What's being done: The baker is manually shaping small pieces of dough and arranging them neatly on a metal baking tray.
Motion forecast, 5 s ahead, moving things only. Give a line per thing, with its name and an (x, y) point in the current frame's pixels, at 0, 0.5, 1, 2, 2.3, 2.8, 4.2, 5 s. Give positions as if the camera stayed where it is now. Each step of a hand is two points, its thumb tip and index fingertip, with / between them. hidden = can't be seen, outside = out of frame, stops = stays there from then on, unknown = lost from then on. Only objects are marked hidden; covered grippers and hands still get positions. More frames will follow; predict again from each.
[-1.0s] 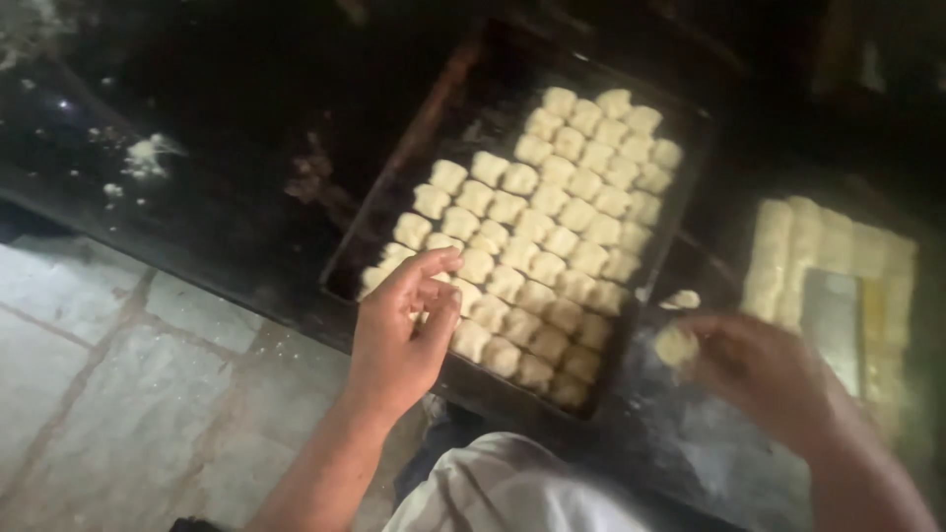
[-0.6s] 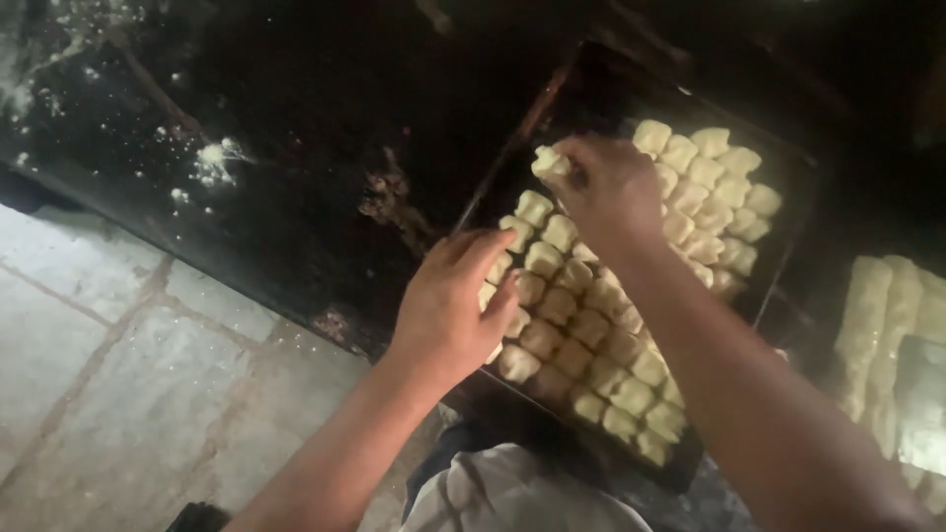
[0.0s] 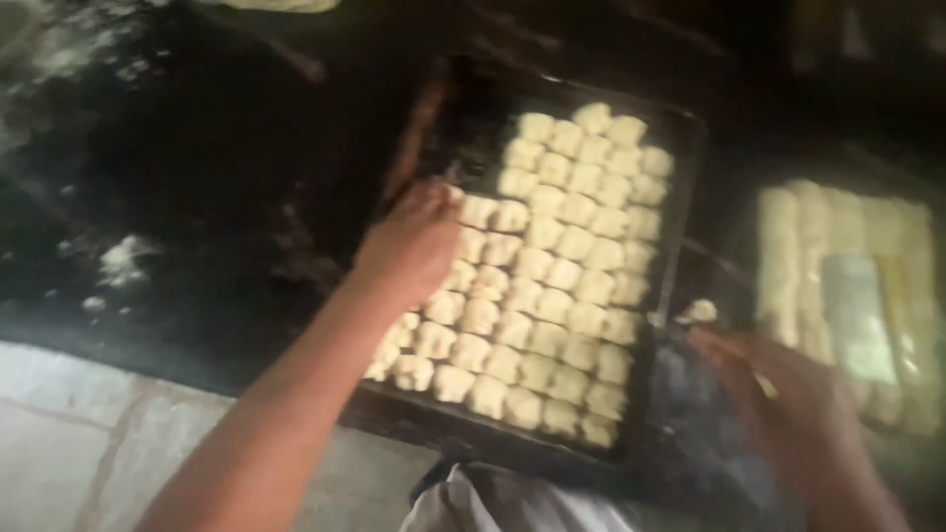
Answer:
small dough piece: hidden hidden outside (746, 397) (848, 411) (912, 454) outside outside
thin dough scrap: (699, 312) (699, 312) (699, 312) (661, 340) hidden hidden hidden hidden
left hand: (439, 231)/(447, 202) (654, 333)/(670, 285) (796, 475)/(798, 452) (683, 381)/(692, 344) (779, 413)/(788, 392) (817, 416)/(818, 394) (871, 437)/(853, 397) (878, 450)/(868, 405)
right hand: (716, 357)/(703, 336) outside outside (735, 382)/(731, 364) (774, 392)/(774, 370) (800, 449)/(818, 438) outside outside/(930, 507)

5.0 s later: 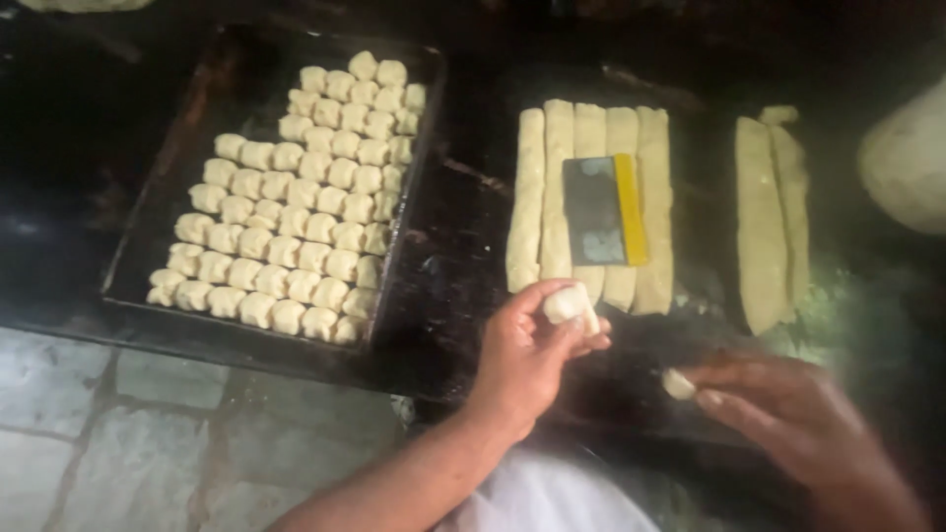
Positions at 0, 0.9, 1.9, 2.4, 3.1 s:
small dough piece: (569, 306) hidden (383, 207) (248, 132) (252, 111)
left hand: (579, 321)/(578, 286) (492, 323)/(494, 297) (226, 269)/(224, 245) (192, 282)/(176, 255) (284, 272)/(279, 253)
right hand: (703, 413)/(685, 380) (508, 319)/(494, 287) (447, 214)/(472, 201) (322, 125)/(327, 118) (628, 124)/(633, 119)

